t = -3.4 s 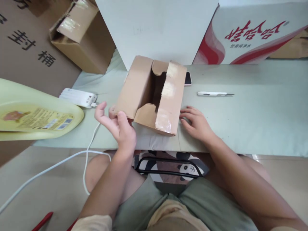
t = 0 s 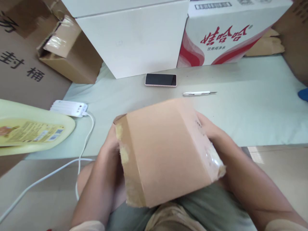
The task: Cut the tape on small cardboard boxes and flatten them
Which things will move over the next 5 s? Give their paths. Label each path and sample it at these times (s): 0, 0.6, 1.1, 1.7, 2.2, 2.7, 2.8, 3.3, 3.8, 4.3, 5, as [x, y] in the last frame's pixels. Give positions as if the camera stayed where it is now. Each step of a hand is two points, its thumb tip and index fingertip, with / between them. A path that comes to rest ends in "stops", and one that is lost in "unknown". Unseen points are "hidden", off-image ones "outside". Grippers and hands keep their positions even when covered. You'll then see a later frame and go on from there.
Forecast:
small taped cardboard box: [166, 153] [159, 139] [154, 125] [140, 93] [218, 54] outside [274, 38] stops
left hand: [135, 122]/[127, 124] [135, 125]/[128, 128] [115, 109]/[123, 113] [114, 108]/[115, 109] [145, 122]/[149, 121] [152, 122]/[152, 123] [152, 122]/[153, 122] [139, 129]/[133, 131] [108, 155]/[95, 155] [151, 164]/[137, 162] [106, 117]/[97, 121]
right hand: [179, 130]/[178, 119] [185, 115]/[187, 120] [180, 120]/[179, 115] [189, 122]/[182, 119] unknown

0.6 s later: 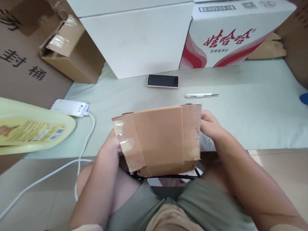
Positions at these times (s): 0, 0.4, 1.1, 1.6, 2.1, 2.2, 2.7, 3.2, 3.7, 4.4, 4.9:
small taped cardboard box: [160, 140] [155, 126] [142, 94] [221, 56] outside [276, 42] stops
left hand: [137, 126]/[130, 129] [118, 109]/[125, 114] [116, 108]/[117, 109] [148, 123]/[151, 122] [154, 124]/[154, 124] [155, 123]/[155, 124] [142, 131]/[135, 132] [112, 158]/[98, 157] [155, 167]/[139, 165] [108, 117]/[99, 122] [75, 117]/[68, 119]
right hand: [188, 117]/[189, 122] [182, 122]/[181, 116] [192, 124]/[184, 121] unknown

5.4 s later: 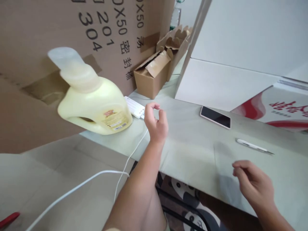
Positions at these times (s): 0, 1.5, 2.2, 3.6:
small taped cardboard box: [153, 74] [227, 149] [218, 150] [219, 153]
left hand: [159, 111]/[159, 109] [209, 128]/[205, 120] [217, 131]/[208, 117] [217, 131]/[213, 120]
right hand: [236, 168]/[233, 170] [265, 168]/[293, 164] [277, 175]/[267, 164] [283, 183]/[272, 168]

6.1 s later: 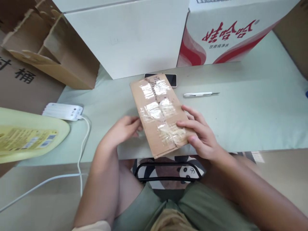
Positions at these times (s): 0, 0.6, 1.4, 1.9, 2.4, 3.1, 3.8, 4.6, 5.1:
white utility knife: [200, 94] [200, 94] [200, 94] [200, 94] [199, 95] [223, 81] [191, 132] [185, 133] [175, 138]
small taped cardboard box: [163, 116] [159, 117] [160, 117] [160, 117] [160, 117] [161, 118] [156, 118] [158, 118] [154, 119]
left hand: [146, 119]/[145, 124] [150, 125]/[159, 113] [149, 122]/[159, 111] [149, 123]/[161, 111] [149, 122]/[159, 113] [149, 124]/[159, 114] [149, 126]/[155, 117] [153, 126]/[163, 114] [151, 127]/[150, 120]
right hand: [186, 138]/[177, 125] [187, 141]/[175, 129] [186, 141]/[175, 131] [187, 140]/[175, 130] [198, 105]/[198, 95] [212, 86]/[216, 82] [176, 123]/[176, 123] [178, 124]/[175, 121] [168, 127]/[168, 130]

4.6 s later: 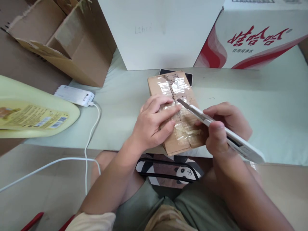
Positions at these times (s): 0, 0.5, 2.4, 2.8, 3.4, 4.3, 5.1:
white utility knife: [221, 130] [206, 134] hidden [257, 183] [256, 177] [258, 169] [257, 168]
left hand: [173, 120]/[181, 110] [171, 121]/[170, 115] [169, 118]/[171, 116] stops
right hand: [208, 121]/[199, 118] [190, 123]/[190, 127] unknown

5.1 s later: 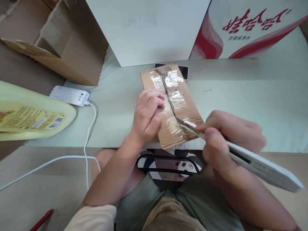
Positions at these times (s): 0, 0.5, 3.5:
white utility knife: [238, 154] [238, 155] [238, 110]
right hand: [205, 126]/[201, 140] [203, 128]/[207, 146] [224, 102]/[219, 97]

